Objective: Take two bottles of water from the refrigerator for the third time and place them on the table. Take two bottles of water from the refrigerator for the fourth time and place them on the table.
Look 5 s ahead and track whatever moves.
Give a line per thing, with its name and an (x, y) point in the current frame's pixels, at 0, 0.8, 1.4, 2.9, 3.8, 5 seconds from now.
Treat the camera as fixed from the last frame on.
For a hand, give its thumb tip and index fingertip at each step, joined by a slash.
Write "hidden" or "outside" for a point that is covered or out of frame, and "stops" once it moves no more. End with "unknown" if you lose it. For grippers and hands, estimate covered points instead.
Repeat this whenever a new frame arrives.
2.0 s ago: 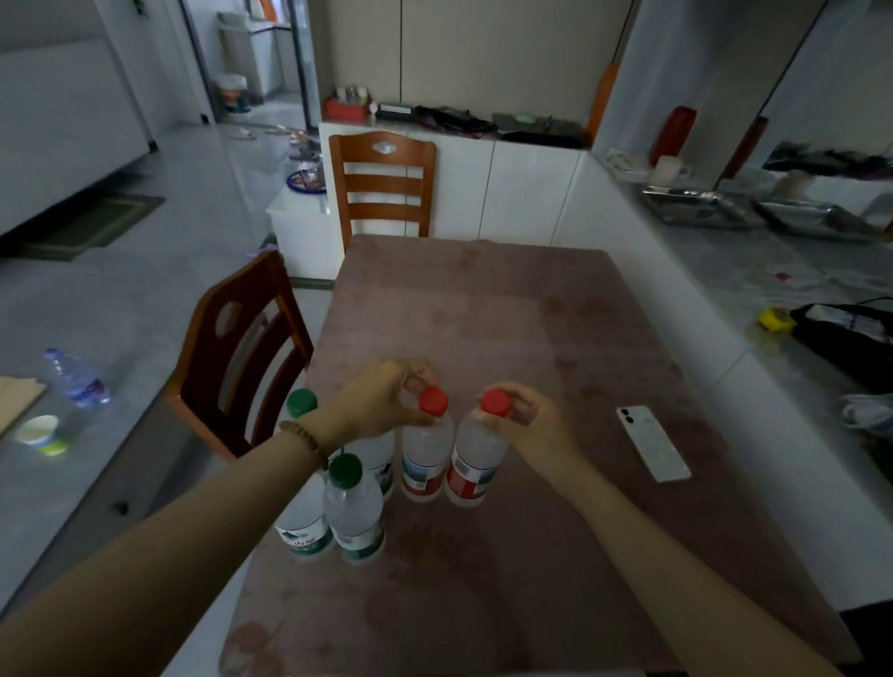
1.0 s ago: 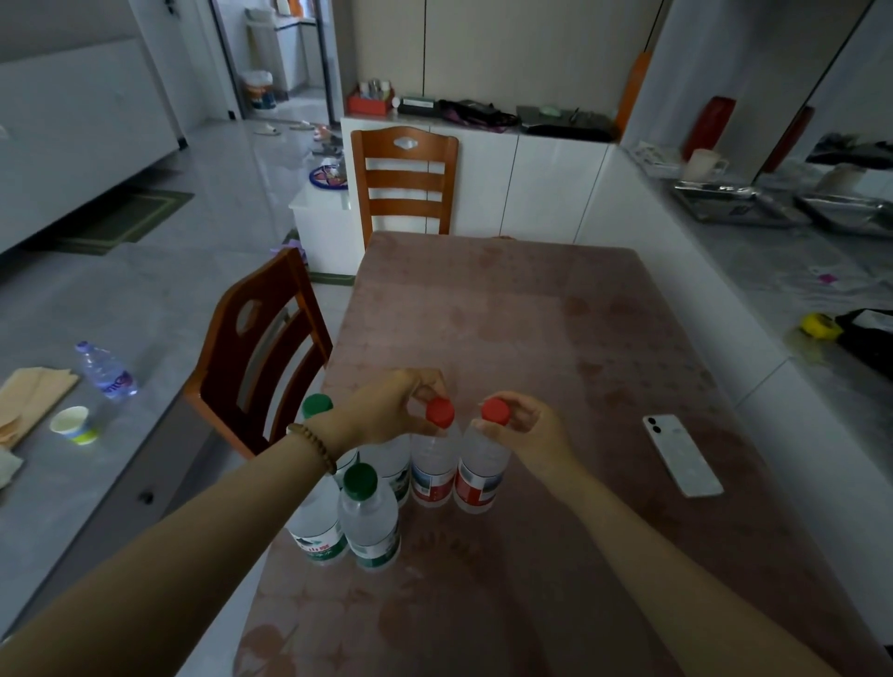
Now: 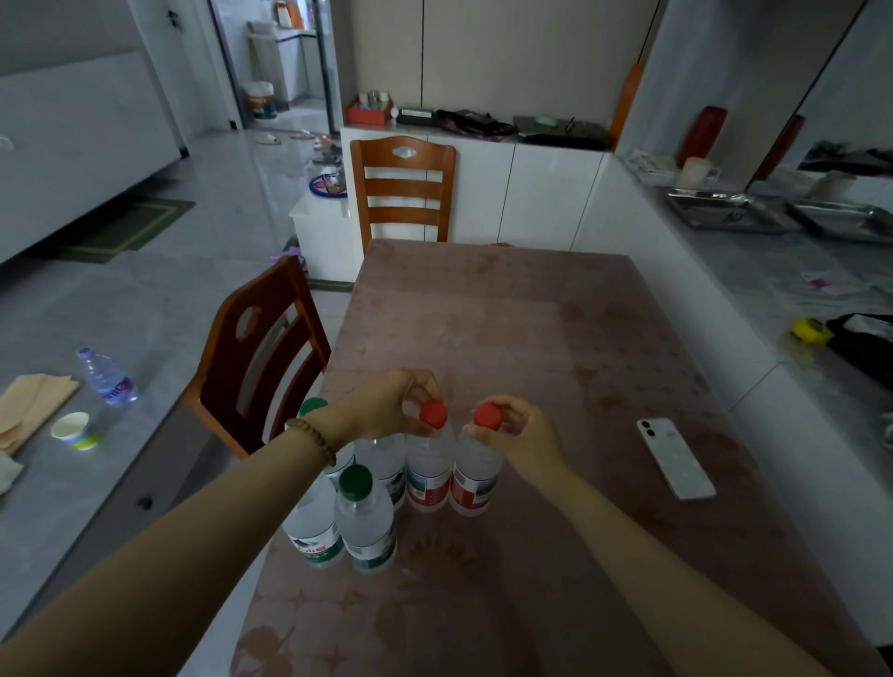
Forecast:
red-capped water bottle: (428, 461) (436, 421) stops
red-capped water bottle: (476, 463) (483, 431) stops
left hand: (437, 435)/(441, 409) (563, 549)/(582, 491) unknown
right hand: (462, 433)/(477, 409) (628, 643)/(687, 602) unknown

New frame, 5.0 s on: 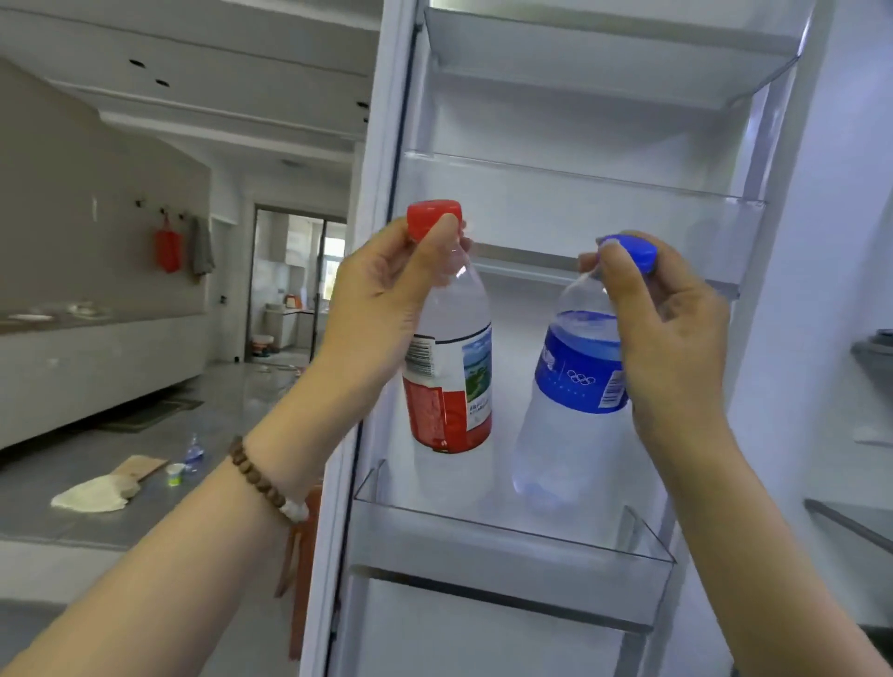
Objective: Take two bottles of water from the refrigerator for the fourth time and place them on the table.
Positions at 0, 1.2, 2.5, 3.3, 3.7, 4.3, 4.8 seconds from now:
red-capped water bottle: (448, 363) (13, 380) (348, 392) (369, 406) stops
blue-capped water bottle: (583, 377) (109, 383) (375, 401) (384, 415) stops
left hand: (449, 222)/(468, 225) (50, 313)/(71, 314) (361, 383)/(361, 380) (375, 405)/(376, 402) (375, 411)/(376, 407) stops
right hand: (609, 244)/(603, 238) (124, 311)/(134, 303) (378, 385)/(383, 381) (383, 408)/(387, 403) stops

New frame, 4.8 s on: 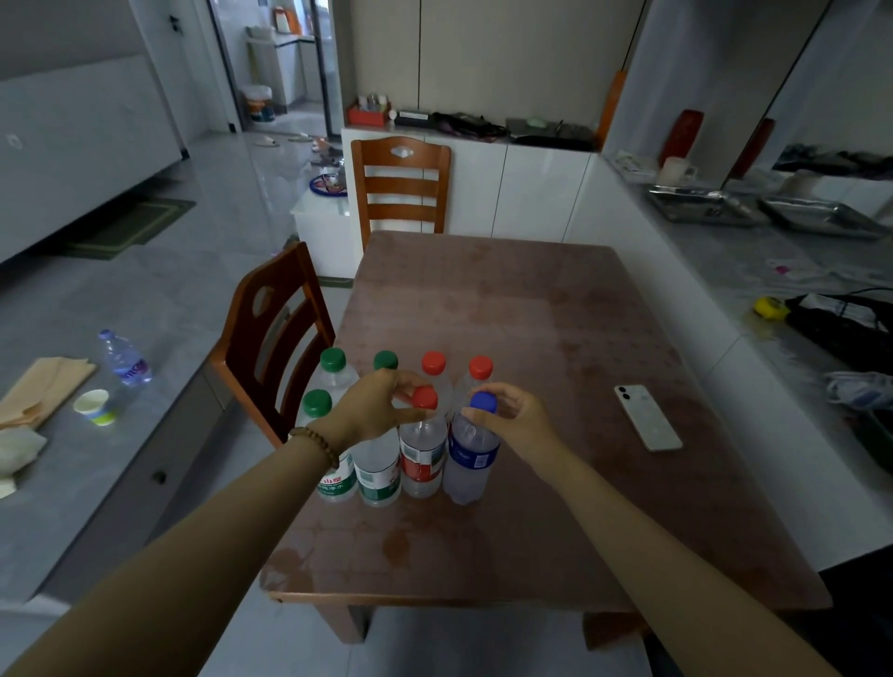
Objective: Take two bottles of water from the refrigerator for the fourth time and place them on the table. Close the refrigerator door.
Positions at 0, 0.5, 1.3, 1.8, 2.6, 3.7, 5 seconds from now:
left hand: (430, 416)/(430, 390) (531, 373)/(535, 358) unknown
right hand: (463, 414)/(471, 394) (584, 411)/(593, 387) unknown

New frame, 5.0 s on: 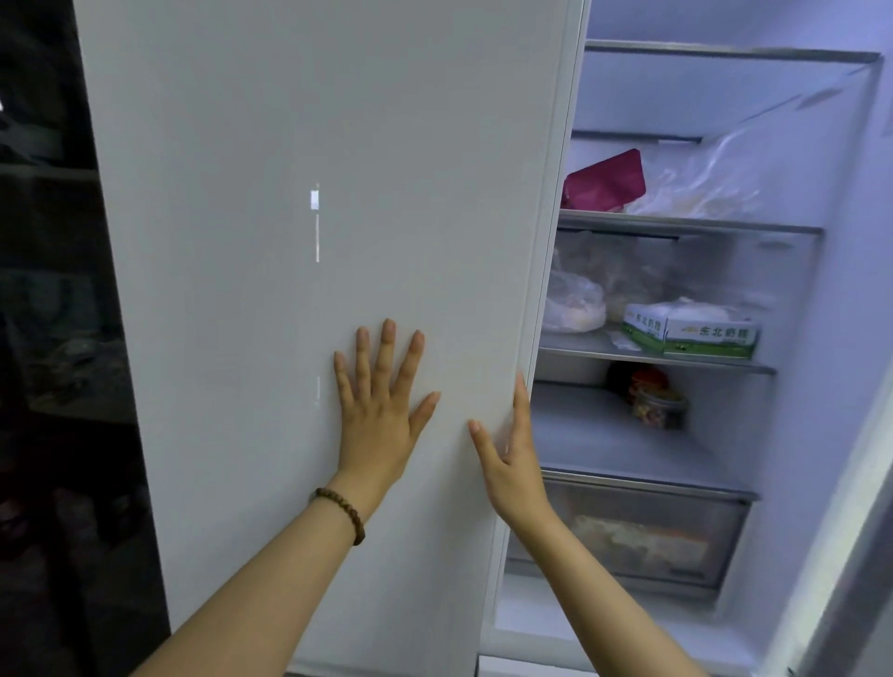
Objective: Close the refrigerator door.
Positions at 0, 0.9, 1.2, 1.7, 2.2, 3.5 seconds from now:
white refrigerator door: (335, 321) (332, 268) stops
white refrigerator door: (862, 607) (862, 607) (862, 607) outside outside (695, 270)
left hand: (434, 389)/(410, 330) outside unknown

